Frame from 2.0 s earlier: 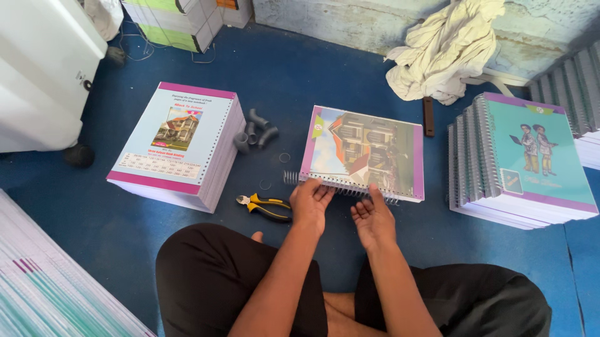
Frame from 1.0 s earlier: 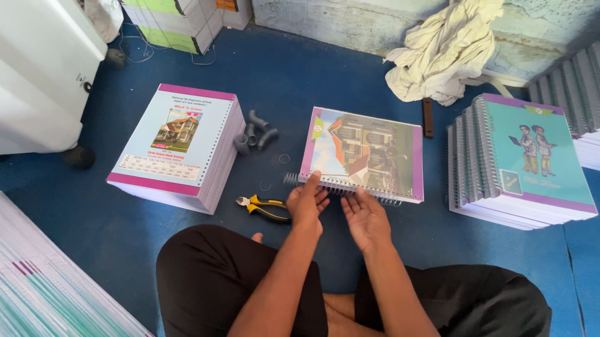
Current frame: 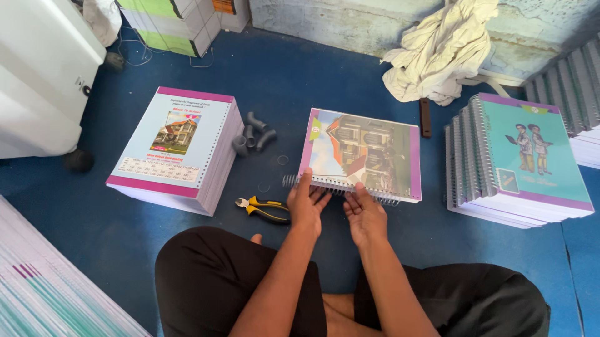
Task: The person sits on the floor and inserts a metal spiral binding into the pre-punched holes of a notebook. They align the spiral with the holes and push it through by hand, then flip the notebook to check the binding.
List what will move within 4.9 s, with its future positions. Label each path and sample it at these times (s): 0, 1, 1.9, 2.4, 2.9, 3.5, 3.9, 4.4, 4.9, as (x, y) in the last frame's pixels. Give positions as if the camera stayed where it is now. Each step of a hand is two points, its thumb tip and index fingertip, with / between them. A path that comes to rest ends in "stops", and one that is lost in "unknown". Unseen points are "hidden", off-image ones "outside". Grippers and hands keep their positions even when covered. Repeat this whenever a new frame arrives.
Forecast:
left hand: (307, 175)/(312, 178) (313, 179)/(312, 181) (322, 180)/(324, 179) (322, 177)/(321, 183) (319, 180)/(319, 177) (309, 173)/(318, 174) (320, 177)/(319, 183) (335, 185)/(332, 181) (319, 176)/(325, 178)
right hand: (359, 187)/(359, 188) (370, 182)/(360, 192) (405, 193)/(390, 193) (393, 191)/(379, 193) (378, 184)/(368, 195) (366, 187)/(365, 191) (372, 190)/(370, 183) (376, 185)/(370, 195) (381, 186)/(378, 194)

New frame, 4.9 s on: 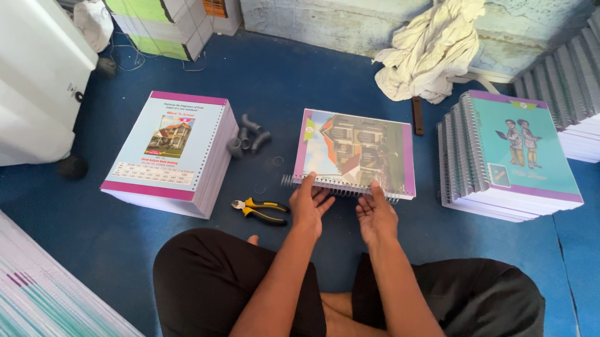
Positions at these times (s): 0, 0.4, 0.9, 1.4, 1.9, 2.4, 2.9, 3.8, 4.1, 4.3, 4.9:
left hand: (312, 174)/(318, 177) (313, 172)/(314, 185) (313, 179)/(315, 178) (308, 175)/(312, 179) (312, 172)/(313, 187) (312, 178)/(311, 184) (301, 178)/(293, 176) (304, 176)/(295, 179) (301, 172)/(302, 180) (317, 180)/(316, 177) (315, 177)/(321, 180)
right hand: (374, 184)/(371, 192) (402, 191)/(389, 190) (401, 187)/(379, 193) (367, 185)/(367, 189) (350, 191)/(355, 182) (354, 184)/(350, 189) (353, 182)/(353, 188) (370, 183)/(364, 187) (369, 189)/(367, 186) (373, 181)/(368, 191) (375, 189)/(371, 193)

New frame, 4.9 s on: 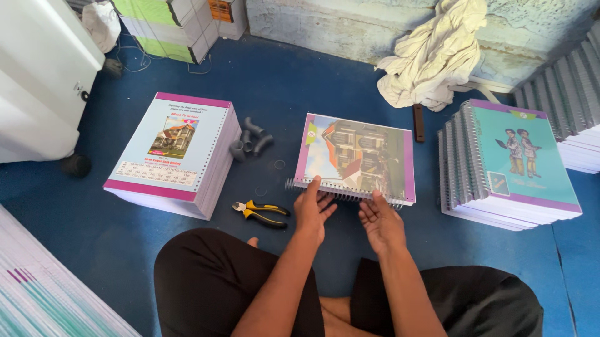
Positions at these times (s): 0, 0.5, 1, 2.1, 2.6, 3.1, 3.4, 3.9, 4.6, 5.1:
left hand: (317, 180)/(322, 183) (313, 175)/(314, 189) (312, 181)/(311, 181) (310, 177)/(319, 183) (317, 176)/(313, 191) (319, 186)/(320, 182) (325, 188)/(322, 185) (321, 184)/(325, 188) (319, 179)/(317, 190) (323, 182)/(318, 191)
right hand: (376, 193)/(372, 197) (407, 195)/(390, 192) (407, 195)/(382, 199) (369, 197)/(367, 195) (380, 193)/(374, 190) (389, 192)/(379, 204) (392, 203)/(386, 200) (392, 204)/(393, 200) (382, 202)/(382, 196) (385, 197)/(378, 197)

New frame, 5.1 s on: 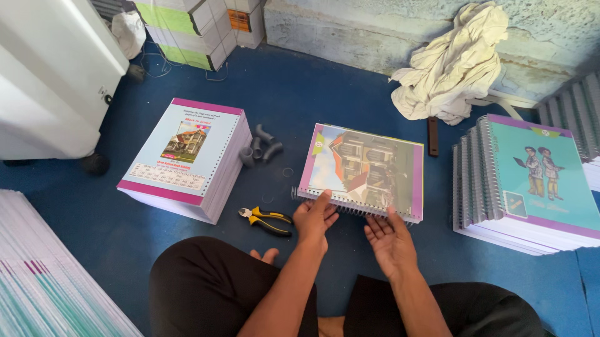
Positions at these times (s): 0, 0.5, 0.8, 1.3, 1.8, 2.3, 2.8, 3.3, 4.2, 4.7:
left hand: (328, 193)/(322, 201) (315, 194)/(320, 192) (319, 189)/(318, 203) (307, 193)/(307, 191) (314, 188)/(312, 194) (325, 190)/(322, 202) (324, 191)/(318, 200) (353, 207)/(348, 200) (321, 193)/(322, 194) (321, 190)/(324, 196)
right hand: (391, 211)/(385, 210) (387, 206)/(381, 218) (383, 213)/(380, 208) (389, 209)/(384, 215) (395, 213)/(394, 212) (415, 214)/(401, 211) (389, 212)/(384, 207) (391, 203)/(378, 210) (373, 204)/(370, 202) (373, 196)/(369, 202)

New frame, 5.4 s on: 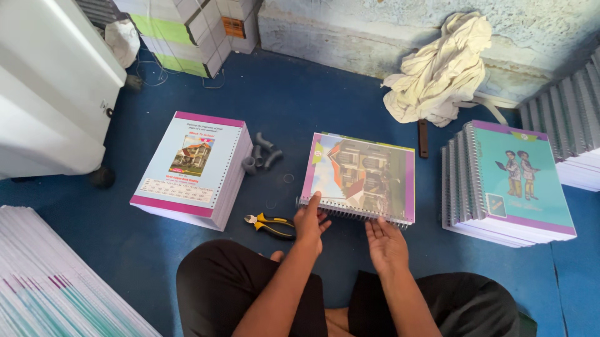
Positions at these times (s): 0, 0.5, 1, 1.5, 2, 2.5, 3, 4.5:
left hand: (317, 195)/(320, 202) (315, 195)/(315, 208) (321, 201)/(318, 204) (329, 203)/(329, 200) (333, 201)/(334, 209) (324, 202)/(322, 204) (321, 200)/(323, 200) (335, 207)/(332, 204)
right hand: (381, 219)/(385, 214) (391, 215)/(387, 215) (396, 207)/(387, 215) (392, 214)/(387, 218) (418, 221)/(405, 216) (414, 214)/(392, 217) (379, 210)/(375, 215) (364, 204)/(360, 211)

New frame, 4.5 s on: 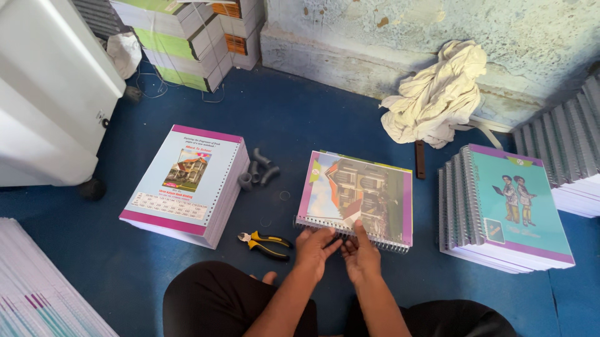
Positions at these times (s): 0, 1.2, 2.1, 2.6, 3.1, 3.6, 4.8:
left hand: (330, 227)/(326, 223) (323, 218)/(329, 225) (326, 218)/(325, 227) (311, 216)/(314, 222) (312, 213)/(320, 220) (308, 214)/(317, 220) (303, 217)/(296, 199)
right hand: (358, 223)/(354, 230) (414, 237)/(394, 240) (390, 235)/(377, 236) (382, 229)/(373, 236) (379, 228)/(372, 236) (393, 239)/(386, 237) (407, 254)/(412, 236)

